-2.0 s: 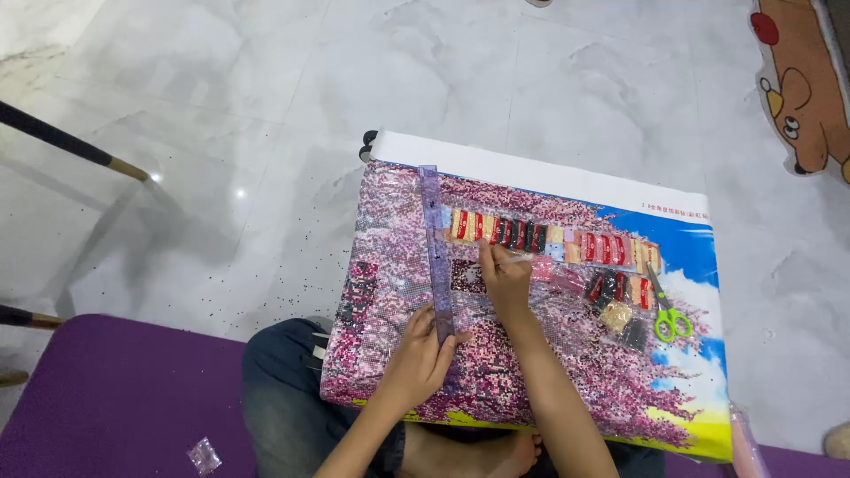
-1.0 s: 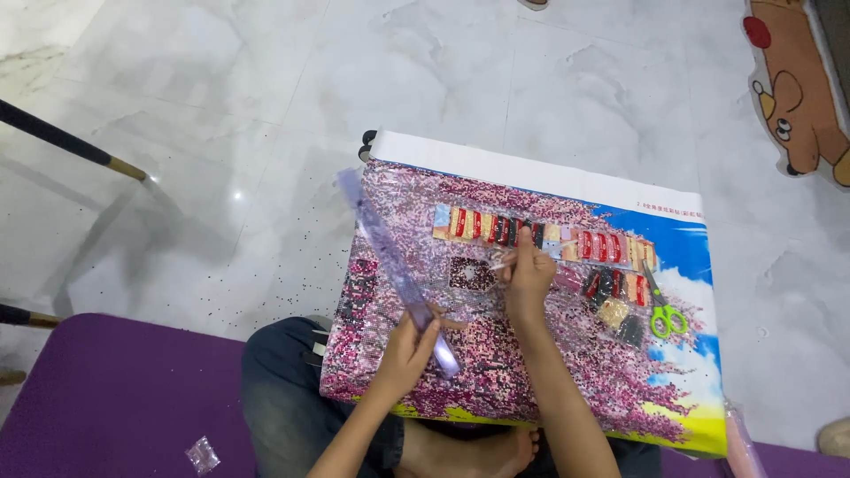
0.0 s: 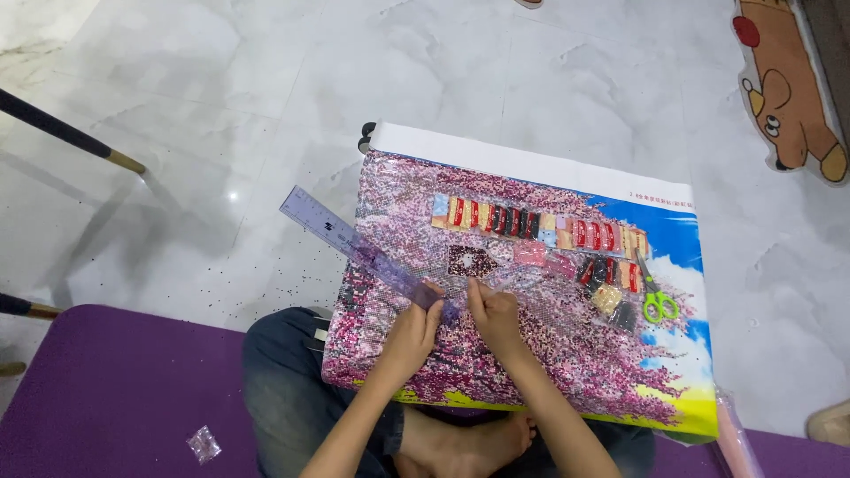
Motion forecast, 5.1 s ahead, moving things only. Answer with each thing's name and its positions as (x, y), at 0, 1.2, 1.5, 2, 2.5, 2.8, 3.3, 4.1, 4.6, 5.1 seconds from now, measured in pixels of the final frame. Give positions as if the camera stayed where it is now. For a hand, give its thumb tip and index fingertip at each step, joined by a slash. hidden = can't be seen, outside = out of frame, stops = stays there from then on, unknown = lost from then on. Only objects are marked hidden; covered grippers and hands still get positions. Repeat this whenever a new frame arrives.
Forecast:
translucent purple ruler: (371, 258) (375, 252) (376, 252) (375, 253) (374, 252) (377, 252) (380, 249) (427, 260) stops
thin white applicator pen: (486, 296) (482, 297) (479, 297) (479, 298) (484, 293) (479, 296) (479, 296) (534, 276) (502, 240) (495, 240)
left hand: (441, 302)/(441, 304) (440, 303)/(442, 297) (441, 305)/(443, 298) (440, 305)/(442, 294) (441, 303)/(443, 298) (441, 302)/(444, 299) (440, 304)/(445, 304) (450, 326)/(449, 326) (450, 322)/(458, 315) (452, 323)/(457, 315)
right hand: (470, 285)/(470, 312) (462, 284)/(464, 309) (459, 287)/(466, 316) (459, 286)/(463, 315) (466, 283)/(463, 311) (460, 285)/(467, 315) (459, 287)/(466, 315) (518, 255)/(497, 275) (486, 223)/(477, 250) (481, 225)/(471, 233)

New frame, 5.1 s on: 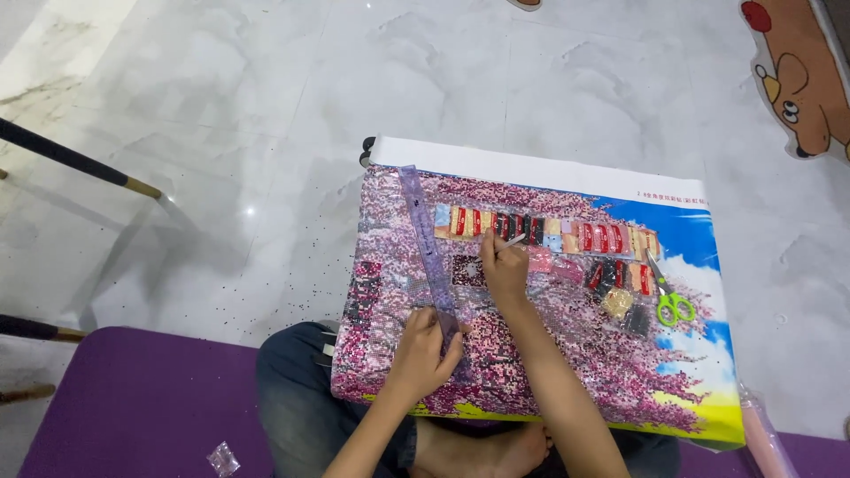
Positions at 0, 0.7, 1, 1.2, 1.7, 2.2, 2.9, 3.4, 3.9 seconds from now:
translucent purple ruler: (432, 268) (429, 269) (412, 268) (348, 272) (391, 256) (412, 252) stops
thin white applicator pen: (501, 248) (511, 244) (519, 249) (524, 275) (494, 304) (486, 307) (477, 307) stops
left hand: (458, 337)/(464, 329) (457, 337)/(463, 328) (444, 319)/(455, 322) (426, 304)/(437, 304) (446, 306)/(453, 313) stops
right hand: (485, 233)/(476, 242) (492, 230)/(484, 260) (520, 224)/(500, 245) (501, 253)/(489, 269) (473, 293)/(470, 319) (466, 297)/(467, 322) (463, 300)/(460, 318) (462, 299)/(469, 327) (462, 300)/(465, 328)

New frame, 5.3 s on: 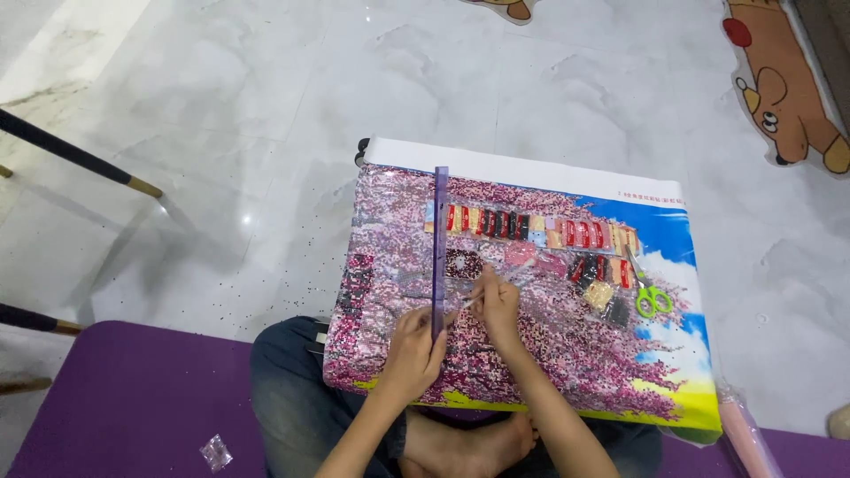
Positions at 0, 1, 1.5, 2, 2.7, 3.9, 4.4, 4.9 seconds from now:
translucent purple ruler: (440, 259) (478, 373) (468, 395) (475, 409) (461, 409) (491, 419) (531, 407) (365, 257)
thin white applicator pen: (475, 297) (489, 444) (484, 457) (505, 465) (498, 456) (513, 476) (516, 476) (523, 300)
left hand: (444, 335)/(454, 314) (478, 468)/(486, 445) outside/(430, 475) (436, 382)/(439, 348) (451, 367)/(451, 335) (469, 367)/(462, 325) (476, 477)/(472, 438) (408, 311)/(424, 311)
right hand: (489, 268)/(476, 298) (468, 425)/(477, 389) (467, 447)/(472, 407) (478, 439)/(471, 418) (466, 431)/(449, 426) (495, 439)/(476, 426) (514, 437)/(510, 414) (541, 280)/(500, 297)

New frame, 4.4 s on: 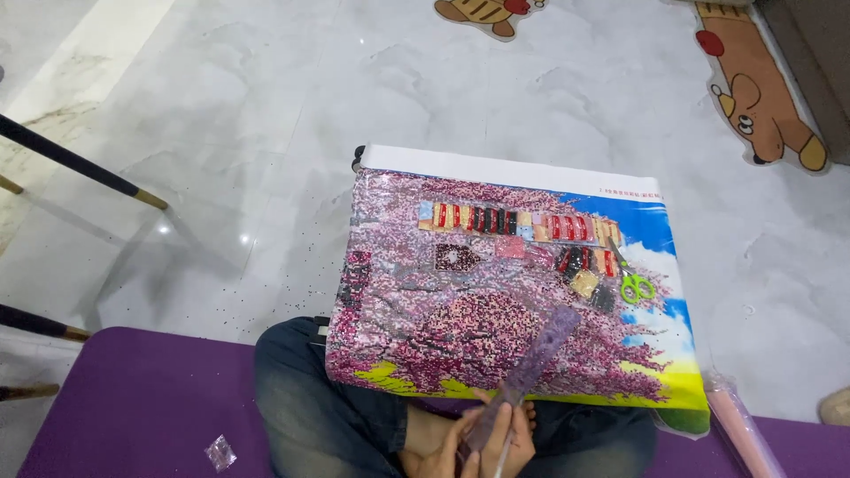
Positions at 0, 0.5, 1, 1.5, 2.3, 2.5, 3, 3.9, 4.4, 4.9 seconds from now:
translucent purple ruler: (519, 381) (356, 240) (368, 226) stops
thin white applicator pen: (506, 445) (506, 277) (480, 233) (474, 231) (485, 235) (479, 236) (468, 234) (468, 249) (474, 243) (475, 239)
left hand: (469, 452)/(464, 415) (398, 290)/(413, 290) (417, 276)/(424, 269) stops
right hand: (503, 408)/(499, 387) (521, 257)/(485, 275) (458, 216)/(458, 242) (457, 213)/(456, 241) (489, 212)/(474, 235) (465, 218)/(458, 241) (450, 221)/(449, 247) (451, 233)/(457, 249) (457, 226)/(458, 247) (463, 223)/(461, 246)

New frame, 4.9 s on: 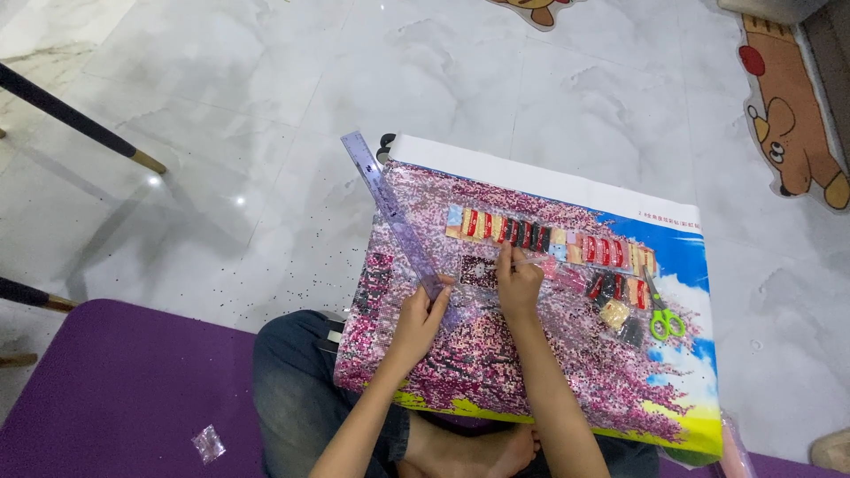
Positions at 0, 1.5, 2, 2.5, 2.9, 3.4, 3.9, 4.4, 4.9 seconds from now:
translucent purple ruler: (401, 230) (427, 224) (429, 223) (428, 223) (419, 225) (375, 209) (432, 204) (397, 202) (361, 245)
thin white applicator pen: (513, 263) (501, 306) (490, 308) (491, 307) (491, 306) (540, 277) (520, 269) (525, 268) (528, 250)
left hand: (447, 291)/(454, 287) (460, 300)/(463, 292) (459, 299)/(462, 291) (458, 298)/(462, 290) (454, 294)/(460, 289) (456, 262)/(453, 254) (486, 261)/(476, 263) (465, 252)/(457, 257) (450, 280)/(453, 277)
right hand: (502, 244)/(496, 267) (487, 291)/(480, 318) (475, 294)/(474, 320) (476, 294)/(472, 317) (476, 293)/(469, 313) (528, 258)/(508, 278) (507, 253)/(501, 279) (511, 252)/(502, 276) (514, 235)/(497, 258)

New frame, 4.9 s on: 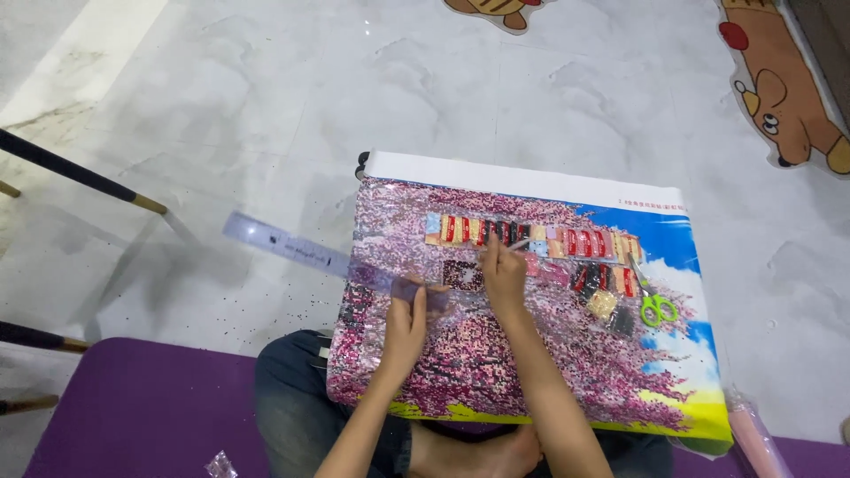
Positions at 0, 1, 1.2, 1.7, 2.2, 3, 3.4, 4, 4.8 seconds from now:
translucent purple ruler: (337, 263) (351, 263) (372, 256) (393, 251) (396, 248) (394, 249) (392, 250) (362, 254) (342, 267)
thin white applicator pen: (506, 251) (503, 275) (493, 299) (478, 308) (469, 310) (477, 308) (472, 310) (496, 315) (479, 372)
left hand: (428, 288)/(431, 285) (432, 298)/(433, 297) (438, 305)/(441, 304) (443, 307)/(447, 304) (442, 309)/(445, 309) (442, 308)/(445, 306) (440, 307)/(445, 305) (429, 300)/(434, 297) (413, 294)/(420, 287)
right hand: (490, 237)/(478, 262) (495, 257)/(478, 280) (478, 283)/(468, 311) (458, 295)/(465, 325) (455, 298)/(459, 321) (458, 295)/(459, 316) (454, 298)/(459, 320) (475, 298)/(471, 316) (464, 344)/(464, 345)

